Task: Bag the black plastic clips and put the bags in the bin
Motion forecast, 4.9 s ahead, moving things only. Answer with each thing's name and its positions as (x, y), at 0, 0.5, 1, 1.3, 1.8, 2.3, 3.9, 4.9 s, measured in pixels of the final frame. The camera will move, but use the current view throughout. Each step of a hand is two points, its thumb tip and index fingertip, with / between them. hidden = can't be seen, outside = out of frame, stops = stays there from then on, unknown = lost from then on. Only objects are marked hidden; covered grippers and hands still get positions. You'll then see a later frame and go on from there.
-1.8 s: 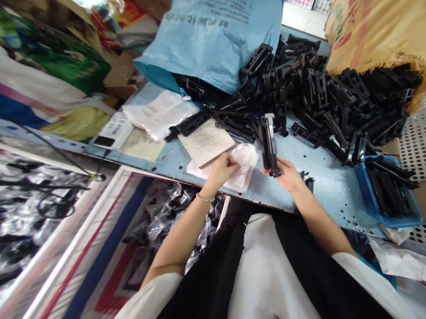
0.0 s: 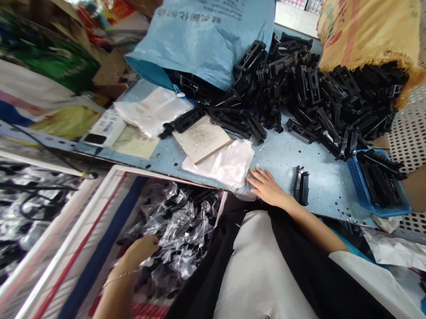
black plastic clip: (301, 185) (301, 185) (311, 173) (297, 159) (300, 158) (315, 181) hidden hidden
black plastic clip: (300, 131) (300, 131) (300, 131) (300, 131) (300, 131) (300, 131) (290, 151) (286, 170)
small clear plastic bag: (244, 181) (263, 171) (261, 158) (262, 159) (265, 157) (267, 162) hidden hidden
left hand: (168, 236)/(156, 245) (260, 182)/(259, 182) (265, 169)/(265, 174) (271, 170)/(269, 171) (271, 173)/(267, 173) (267, 169)/(270, 164) unknown
right hand: (252, 190)/(245, 179) (280, 175)/(269, 170) (307, 182)/(299, 186) (285, 170)/(277, 171) (289, 170)/(281, 173) (302, 191)/(288, 198) (296, 152)/(286, 158) (273, 197)/(278, 192)

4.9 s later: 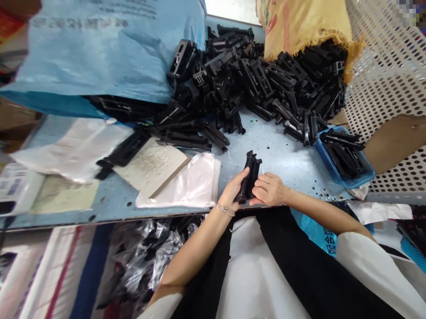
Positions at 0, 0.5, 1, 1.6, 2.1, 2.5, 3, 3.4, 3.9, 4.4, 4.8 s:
black plastic clip: hidden (286, 106) (252, 174) (241, 174) (230, 171) (272, 177) stops
black plastic clip: hidden hidden (293, 134) (293, 134) (293, 134) (267, 151) (255, 172) (243, 169) (238, 175) (258, 175) (258, 175)
black plastic clip: hidden hidden (310, 128) (310, 128) (310, 128) (310, 128) (310, 128) (310, 128) (293, 139) (255, 173) (235, 173)
left hand: (248, 166)/(250, 176) (246, 172)/(242, 160) (257, 170)/(247, 156) (244, 161)/(243, 158) (231, 163)/(231, 161) (254, 162)/(253, 150) (255, 165)/(257, 170) (241, 163)/(246, 165) (233, 172)/(230, 162) (258, 172)/(248, 153) (238, 161)/(240, 160)
right hand: (247, 205)/(254, 197) (291, 117)/(292, 114) (259, 164)/(259, 159) (252, 162)/(253, 161) (262, 146)/(263, 146) (277, 130)/(271, 117) (264, 153)/(262, 155) (243, 199)/(247, 194) (295, 135)/(294, 133) (265, 158)/(266, 164) (242, 199)/(249, 194)

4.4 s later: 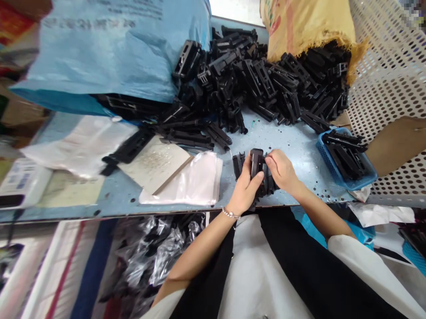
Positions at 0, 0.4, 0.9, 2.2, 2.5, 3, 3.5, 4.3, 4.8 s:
black plastic clip: (272, 181) (272, 181) (272, 181) (272, 181) (272, 181) (284, 176) (293, 175) stops
black plastic clip: (257, 173) (237, 172) (234, 170) hidden (249, 174) stops
black plastic clip: hidden hidden hidden (250, 175) (235, 173) (235, 180) (234, 172) (205, 144) (208, 189)
left hand: (260, 172)/(250, 153) (240, 160)/(242, 160) (232, 164)/(234, 160) (256, 176)/(245, 157) (236, 165)/(239, 166) (235, 170)/(236, 171) (224, 177)/(217, 168) (190, 180)/(196, 179) (179, 186)/(185, 165)
right hand: (267, 158)/(267, 165) (243, 199)/(250, 194) (267, 154)/(265, 153) (257, 157)/(257, 163) (243, 199)/(249, 192) (279, 173)/(283, 162) (240, 192)/(241, 184) (208, 155)/(206, 159) (225, 189)/(216, 208)

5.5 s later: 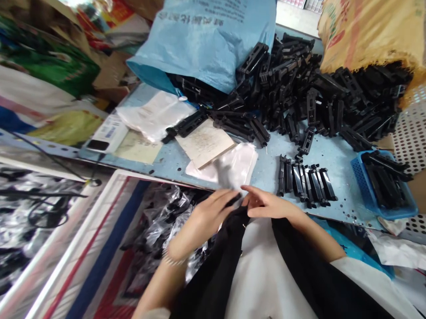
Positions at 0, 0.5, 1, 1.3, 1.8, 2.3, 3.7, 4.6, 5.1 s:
black plastic clip: (311, 185) (311, 185) (311, 185) (311, 185) (311, 185) (311, 185) (311, 185) (311, 185) (300, 183)
black plastic clip: (298, 180) (298, 180) (298, 180) (298, 180) (298, 180) (298, 180) (252, 141) (227, 187) hidden
black plastic clip: (285, 175) (278, 173) (269, 149) (254, 145) (250, 173) (248, 169) hidden hidden hidden
small clear plastic bag: hidden hidden (240, 164) (237, 165) (242, 164) (248, 167) hidden hidden hidden
small clear plastic bag: hidden hidden hidden hidden hidden hidden (238, 167) (224, 183) hidden
left hand: (228, 209)/(238, 194) (218, 190)/(221, 189) (236, 162)/(236, 165) (225, 163)/(235, 162) (242, 190)/(258, 176) (251, 202)/(263, 189) (228, 166)/(236, 166) (230, 213)/(238, 201) (236, 182)/(235, 181)
right hand: (247, 215)/(239, 190) (279, 182)/(284, 181) (267, 160)/(266, 163) (251, 154)/(254, 157) (252, 180)/(253, 184) (249, 185)/(253, 189) (250, 152)/(248, 157) (261, 197)/(253, 190) (304, 181)/(306, 179)

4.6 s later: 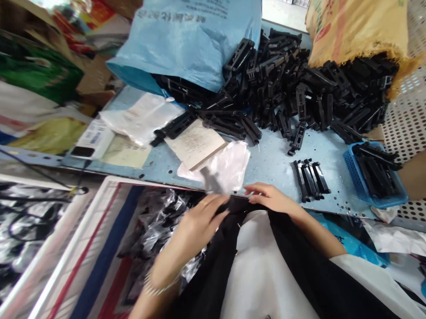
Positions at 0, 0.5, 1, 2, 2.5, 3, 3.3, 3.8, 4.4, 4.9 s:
black plastic clip: (319, 179) (319, 179) (319, 179) (319, 179) (319, 179) (316, 179) (315, 178) (258, 146) (244, 178) (233, 170)
black plastic clip: (304, 180) (293, 178) (279, 177) (244, 173) (244, 166) hidden hidden hidden hidden hidden
small clear plastic bag: hidden hidden (234, 161) (235, 162) (244, 164) hidden hidden hidden hidden hidden
left hand: (222, 212)/(230, 199) (228, 180)/(228, 180) (231, 163)/(230, 167) (233, 190)/(247, 172) (246, 199)/(262, 185) (191, 231)/(189, 234) (235, 170)/(233, 169) (229, 162)/(230, 162) (215, 173)/(224, 154) (240, 200)/(248, 185)
right hand: (253, 194)/(246, 188) (297, 176)/(299, 174) unknown

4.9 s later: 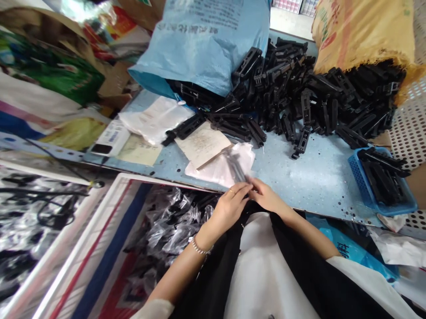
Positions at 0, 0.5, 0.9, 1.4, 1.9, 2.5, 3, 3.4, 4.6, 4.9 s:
black plastic clip: (302, 142) (302, 140) (280, 170) (282, 183) (272, 174) (286, 180) stops
black plastic clip: hidden hidden (291, 126) (291, 126) (291, 126) (278, 157) (280, 174) (266, 165) (281, 181) (281, 181)
black plastic clip: hidden hidden (309, 106) (309, 106) (309, 106) (309, 106) (309, 106) (309, 106) (264, 163) (265, 162)
small clear plastic bag: (238, 167) (211, 230) hidden hidden hidden hidden hidden hidden hidden hidden
left hand: (244, 200)/(252, 186) (219, 233)/(216, 234) (279, 171)/(279, 161) (284, 177)/(284, 174) (275, 172)/(274, 170) (281, 157)/(278, 153) (284, 169)/(277, 169) (271, 161)/(263, 158) (274, 153)/(274, 159) unknown
right hand: (246, 191)/(240, 186) (295, 147)/(306, 137) (296, 176)/(284, 182) (288, 173)/(287, 177) (280, 167)/(277, 170) (290, 172)/(288, 164) (288, 168)/(284, 175) (271, 176)/(272, 179) (281, 167)/(277, 174) (272, 180)/(271, 193)

